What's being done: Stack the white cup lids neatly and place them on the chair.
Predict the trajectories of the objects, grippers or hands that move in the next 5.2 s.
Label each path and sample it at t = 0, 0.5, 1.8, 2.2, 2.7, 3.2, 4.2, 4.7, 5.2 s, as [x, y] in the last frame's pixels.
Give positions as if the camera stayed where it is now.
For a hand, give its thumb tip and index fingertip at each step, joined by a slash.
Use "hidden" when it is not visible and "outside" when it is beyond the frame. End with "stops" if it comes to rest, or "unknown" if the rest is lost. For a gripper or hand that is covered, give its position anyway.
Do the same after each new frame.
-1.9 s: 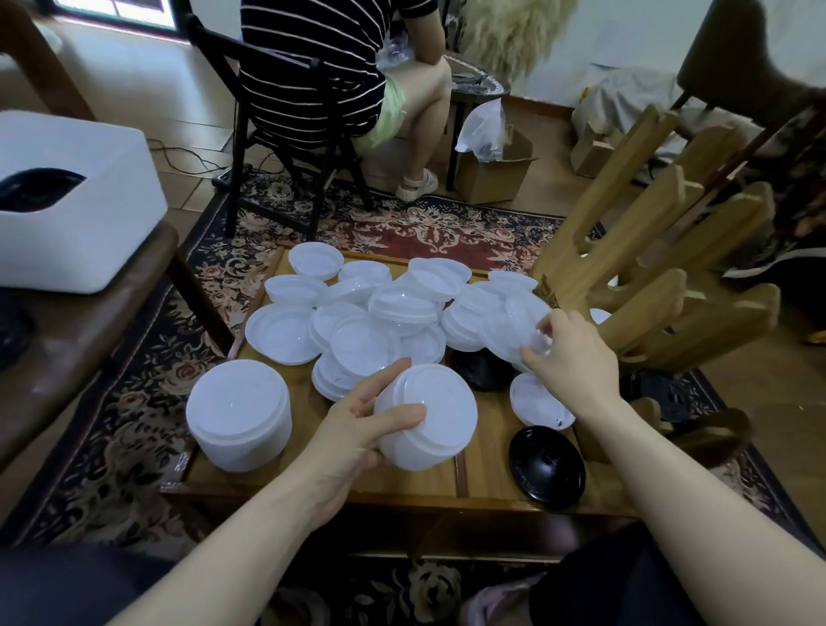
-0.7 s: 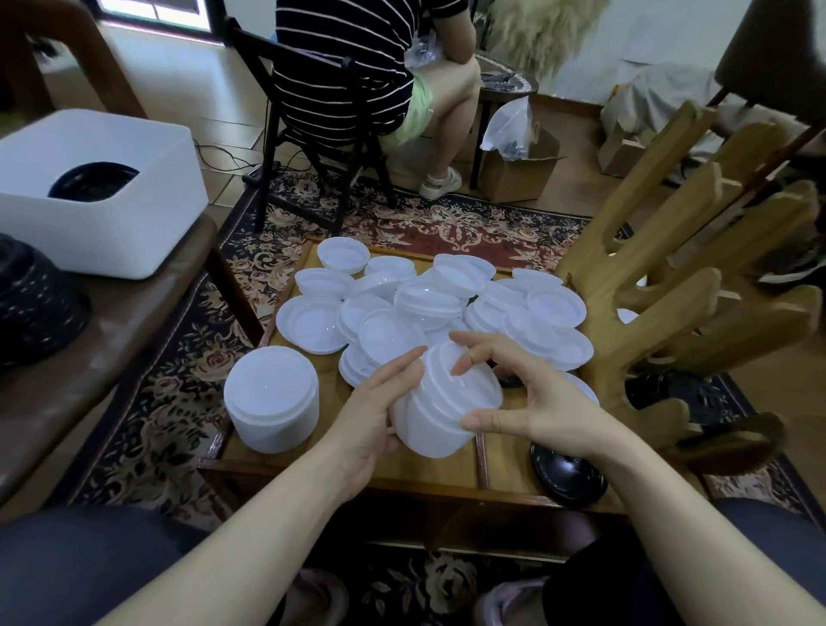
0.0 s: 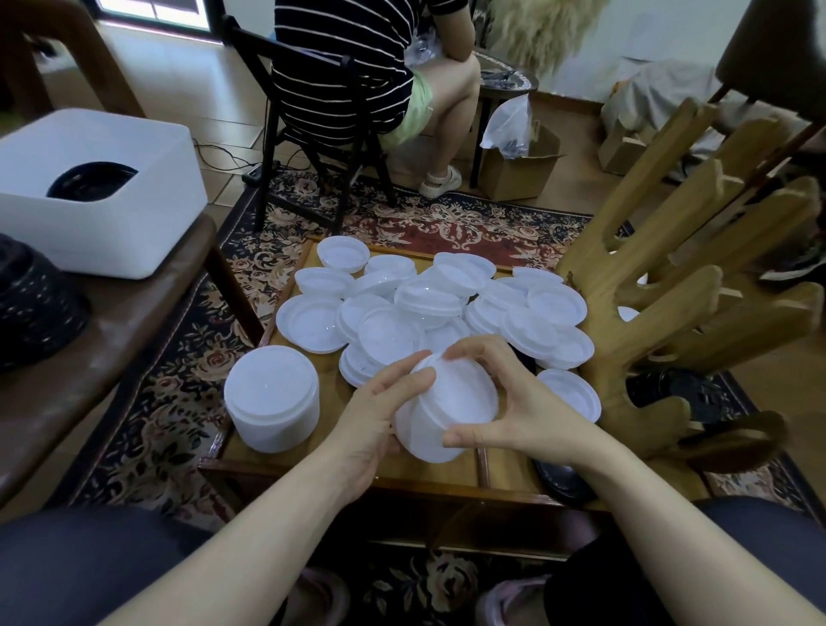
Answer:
stack of white cup lids: [436, 419] [442, 390] [439, 388] [430, 396] [429, 396] [435, 398] [448, 393] [444, 393] [440, 392]
white cup lid: [458, 391] [452, 374] hidden hidden hidden hidden hidden hidden hidden
white cup lid: [570, 396] [570, 396] [527, 324] [473, 348] [474, 360] [466, 370] [457, 380] hidden hidden
left hand: [445, 371]/[438, 350] [444, 378]/[430, 331] [438, 375]/[423, 327] [435, 368]/[418, 326] [435, 369]/[420, 325] [438, 373]/[432, 332] [448, 380]/[443, 333] [442, 379]/[436, 333] [437, 375]/[430, 332]
right hand: [441, 437]/[444, 355] [440, 436]/[451, 340] [562, 335]/[545, 325] [491, 398]/[486, 312] [471, 397]/[477, 315] [457, 408]/[468, 339] [441, 436]/[450, 336] [524, 347]/[535, 300] [512, 344]/[519, 291]

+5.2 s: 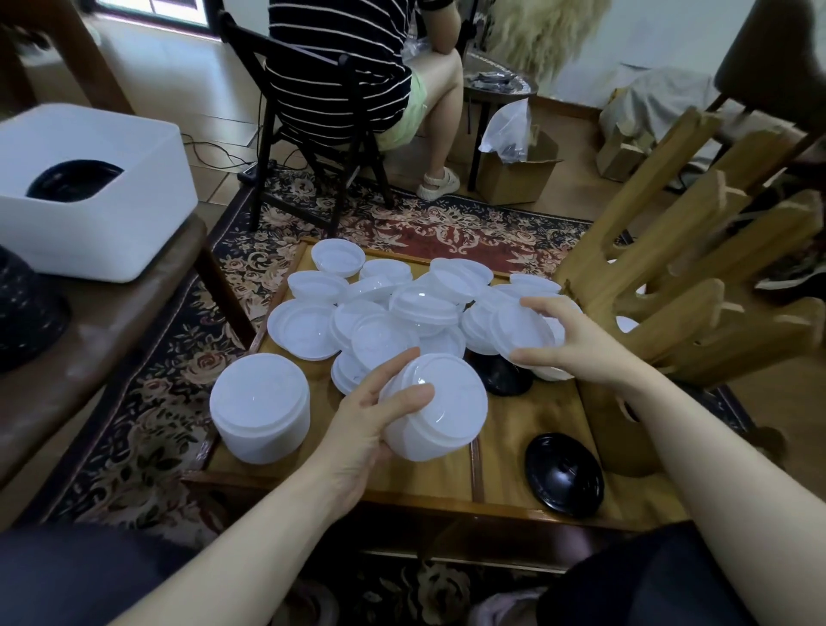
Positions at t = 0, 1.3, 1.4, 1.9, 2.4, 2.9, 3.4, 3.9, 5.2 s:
stack of white cup lids: [435, 407] [430, 407] [430, 406] [430, 377] [376, 381] [315, 331] [286, 332] [258, 367] [272, 347]
white cup lid: [523, 336] [451, 390] [451, 392] [437, 361] hidden hidden hidden hidden hidden
left hand: [432, 390]/[426, 343] [432, 374]/[427, 340] [438, 378]/[427, 341] [411, 361]/[403, 327] [351, 363]/[349, 330] [278, 304]/[287, 270] [201, 407]/[144, 346] [280, 446]/[235, 360] [275, 428]/[228, 345]
right hand: [509, 354]/[516, 300] [424, 421]/[454, 345] [417, 424]/[452, 347] [411, 442]/[463, 301] [367, 459]/[399, 310] [280, 414]/[360, 263] [278, 403]/[301, 292] [260, 428]/[266, 317] [266, 405]/[290, 307]

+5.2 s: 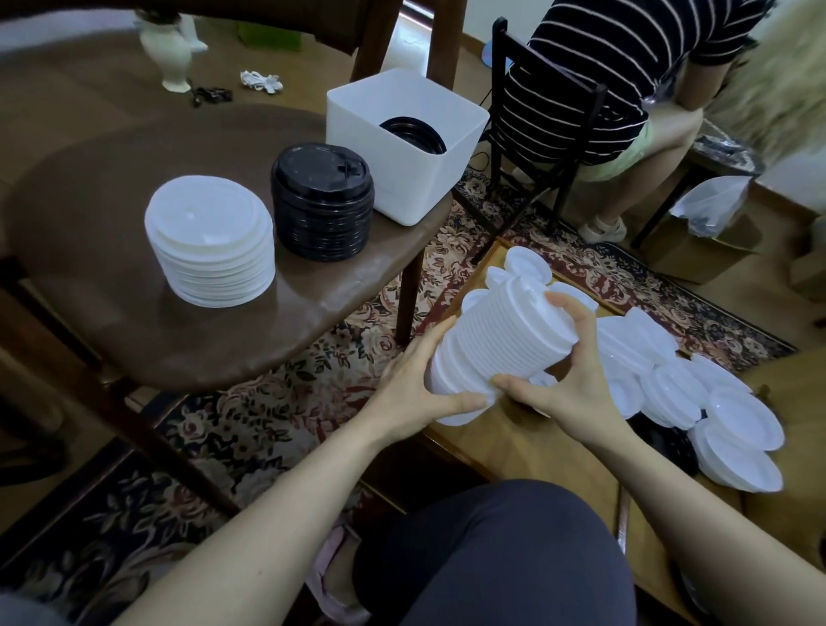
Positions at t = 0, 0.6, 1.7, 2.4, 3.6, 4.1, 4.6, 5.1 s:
stack of white cup lids: [516, 330] [533, 322] [498, 348] [489, 349] [488, 348] [492, 345] [489, 341] [480, 337]
left hand: [493, 399]/[462, 310] [479, 408]/[462, 329] [481, 412]/[454, 337] [468, 413]/[453, 338] [481, 410]/[454, 336] [489, 318]/[494, 292] [479, 309]/[479, 283] [664, 363]/[652, 305]
right hand: [500, 377]/[540, 302] [513, 368]/[562, 297] [481, 399]/[520, 319] [489, 398]/[497, 304] [457, 398]/[519, 317] [536, 332]/[527, 308] [538, 335]/[510, 328] [637, 407]/[637, 376]

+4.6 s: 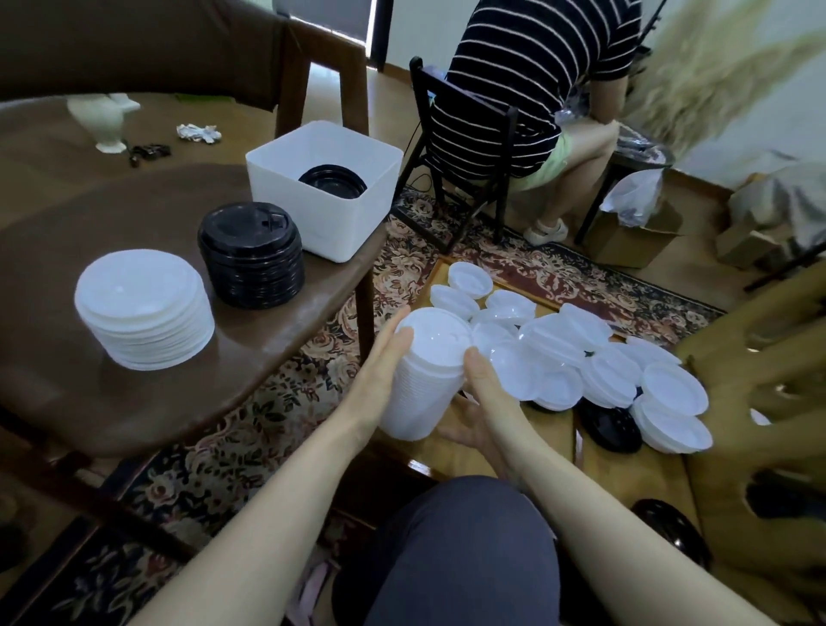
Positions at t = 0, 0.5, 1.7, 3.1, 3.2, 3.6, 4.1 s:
short stack of white cup lids: hidden hidden hidden [563, 437] [562, 434] [563, 406] [575, 422]
white cup lid: hidden hidden hidden [637, 426] [647, 407] [609, 398] [614, 407]
left hand: [413, 330]/[414, 306] [553, 358]/[548, 307] [573, 443]/[585, 416] [566, 429]/[558, 416] [568, 423]/[554, 406] [574, 389]/[558, 372] [568, 389]/[580, 385]
right hand: [466, 346]/[445, 342] [561, 396]/[561, 368] [640, 430]/[637, 420] [647, 421]/[649, 429] [668, 405]/[668, 412] [631, 442]/[629, 383] [604, 434]/[621, 373]

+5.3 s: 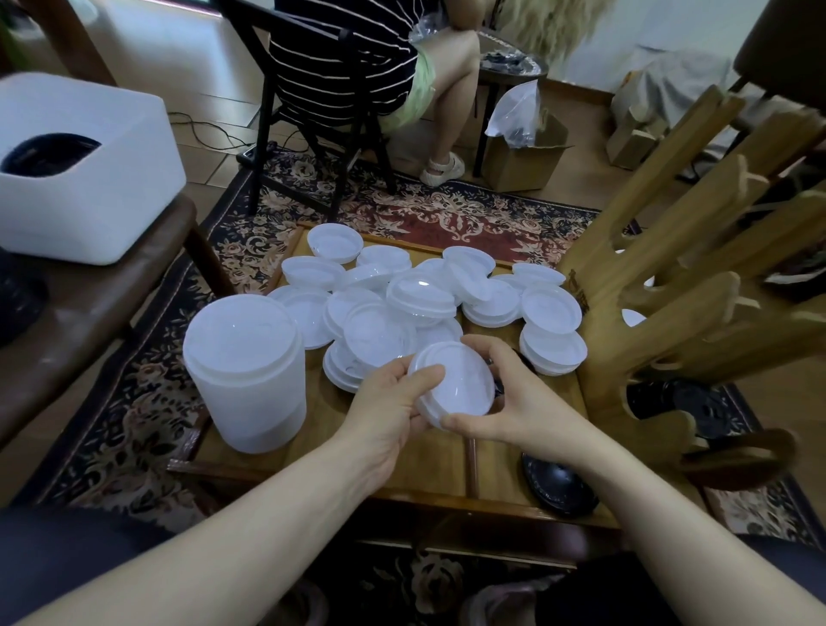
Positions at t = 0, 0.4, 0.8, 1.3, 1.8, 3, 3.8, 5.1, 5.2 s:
short stack of white cup lids: [443, 390] [431, 387] [428, 385] [417, 376] [433, 386] [450, 416] [436, 448] [432, 384] [432, 384]
white cup lid: [421, 296] [421, 296] [423, 304] [453, 358] [458, 365] [452, 404] hidden hidden hidden
white cup lid: [378, 333] [378, 333] [378, 333] [378, 333] [378, 333] [378, 333] [388, 357] [450, 363] [451, 364]
left hand: [442, 368]/[446, 358] [428, 366]/[424, 358] [420, 361]/[419, 358] [404, 338]/[410, 334] [408, 338]/[429, 341] [455, 402]/[432, 371] [431, 432]/[420, 402] [409, 335]/[424, 333] [413, 333]/[429, 333]
right hand: [445, 422]/[456, 339] [451, 324]/[448, 288] [451, 325]/[449, 303] [484, 390]/[477, 365] [454, 402]/[462, 352] [442, 428]/[441, 359] [420, 373]/[420, 373] [440, 406]/[455, 319] [432, 406]/[455, 322]

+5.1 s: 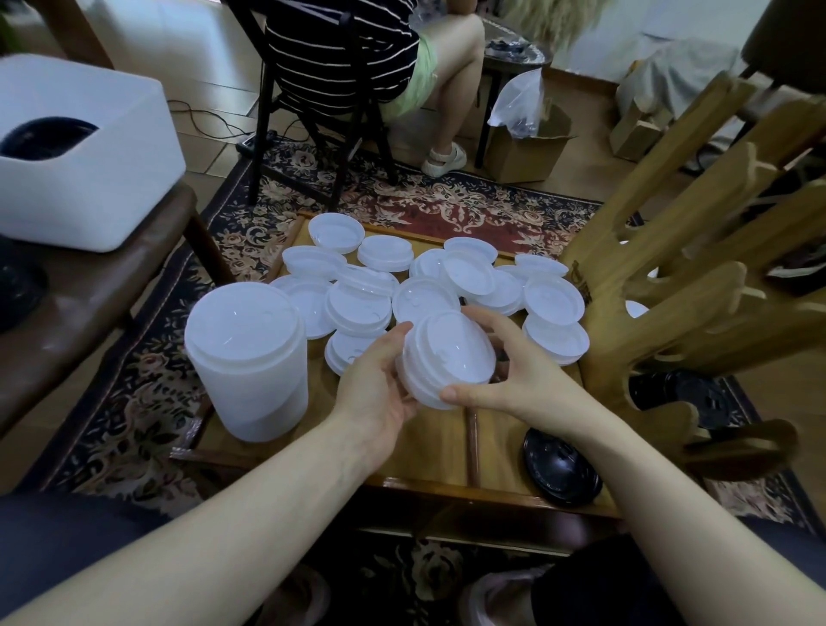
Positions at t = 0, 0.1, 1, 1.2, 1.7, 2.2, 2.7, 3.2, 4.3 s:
short stack of white cup lids: [434, 374] [434, 374] [443, 374] [448, 375] [434, 385] [412, 383] [416, 382] [425, 364] [439, 382]
white cup lid: [425, 303] [425, 303] [425, 303] [425, 303] [425, 303] [425, 303] [431, 309] [459, 309] [468, 346]
left hand: [412, 325]/[426, 323] [415, 323]/[431, 323] [439, 347]/[425, 325] [441, 348]/[428, 329] [420, 365]/[414, 343] [402, 368]/[384, 340] [406, 363]/[391, 340] [407, 309]/[402, 318] [414, 316]/[440, 329]
right hand: [443, 395]/[457, 309] [435, 396]/[458, 312] [428, 407]/[458, 332] [431, 407]/[461, 335] [468, 335]/[456, 323] [449, 345]/[445, 340] [449, 332]/[451, 335] [496, 311]/[476, 301] [444, 378]/[470, 300]

